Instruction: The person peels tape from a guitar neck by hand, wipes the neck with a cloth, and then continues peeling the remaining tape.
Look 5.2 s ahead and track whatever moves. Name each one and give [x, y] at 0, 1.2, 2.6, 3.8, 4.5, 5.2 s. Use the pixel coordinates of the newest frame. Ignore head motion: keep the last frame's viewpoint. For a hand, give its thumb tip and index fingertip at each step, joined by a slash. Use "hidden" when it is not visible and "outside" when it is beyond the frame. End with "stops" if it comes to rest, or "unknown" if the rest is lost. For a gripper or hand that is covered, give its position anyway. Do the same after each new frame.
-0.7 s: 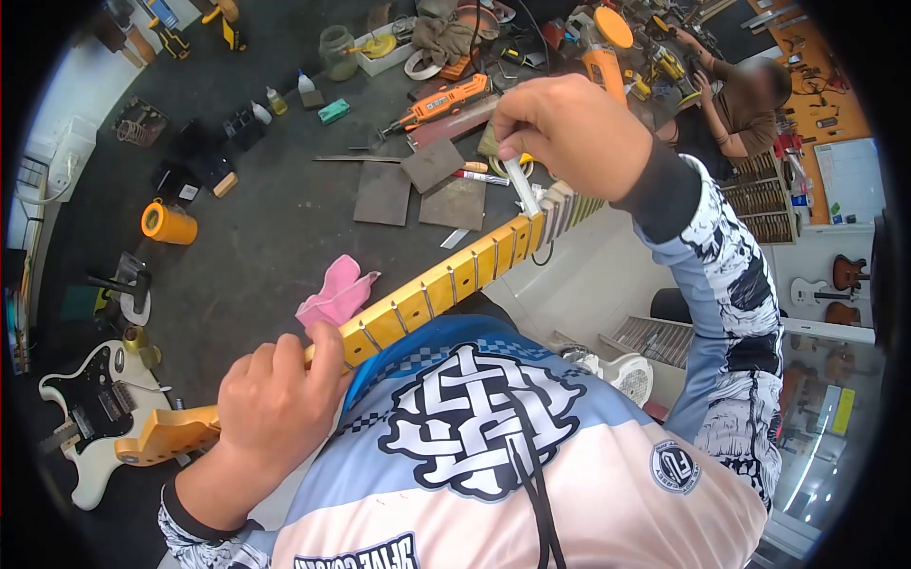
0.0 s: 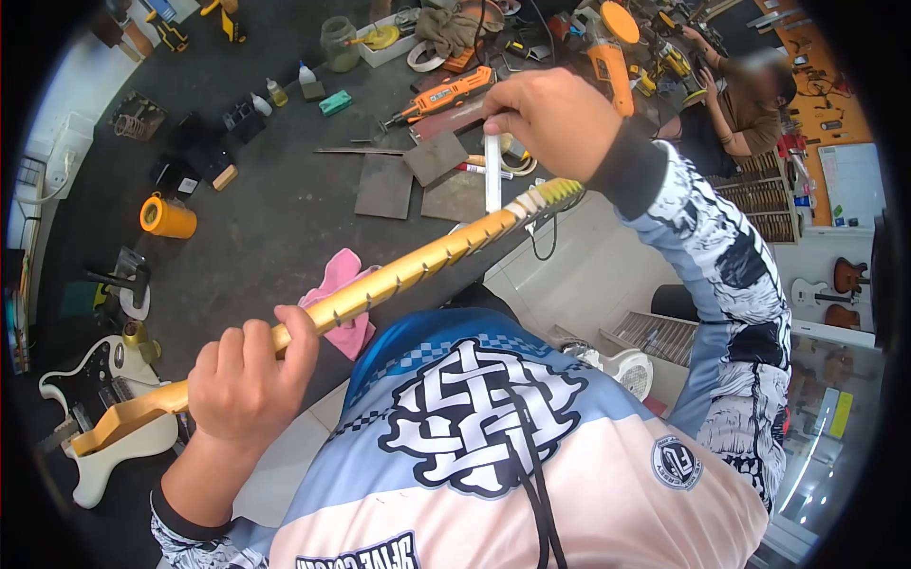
maple guitar neck: [367, 292] [339, 259] [421, 236] [450, 275] [460, 280] [459, 298]
white tape strip: [492, 174] [529, 216] hidden hidden hidden hidden
left hand: [276, 321]/[279, 316] [328, 343]/[288, 333] [364, 357]/[379, 293] [457, 303]/[432, 321] [465, 316]/[435, 321] [470, 324]/[440, 325]
right hand: [492, 124]/[499, 111] [517, 225]/[533, 209] [418, 231]/[430, 171] [566, 207]/[551, 178] [566, 214]/[560, 187] [570, 231]/[578, 208]

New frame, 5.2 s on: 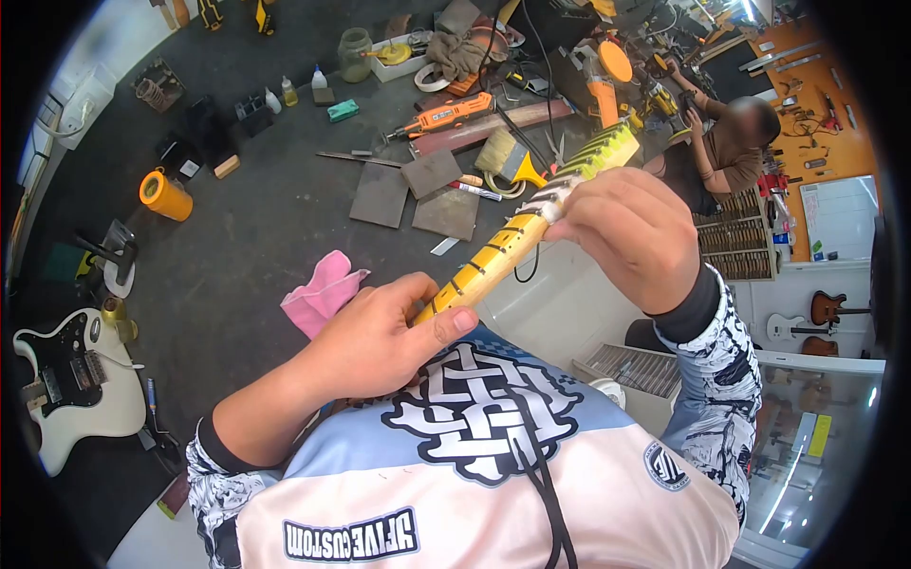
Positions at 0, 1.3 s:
maple guitar neck: [463, 289] [448, 273]
left hand: [471, 314]/[437, 319] [467, 306]/[415, 300]

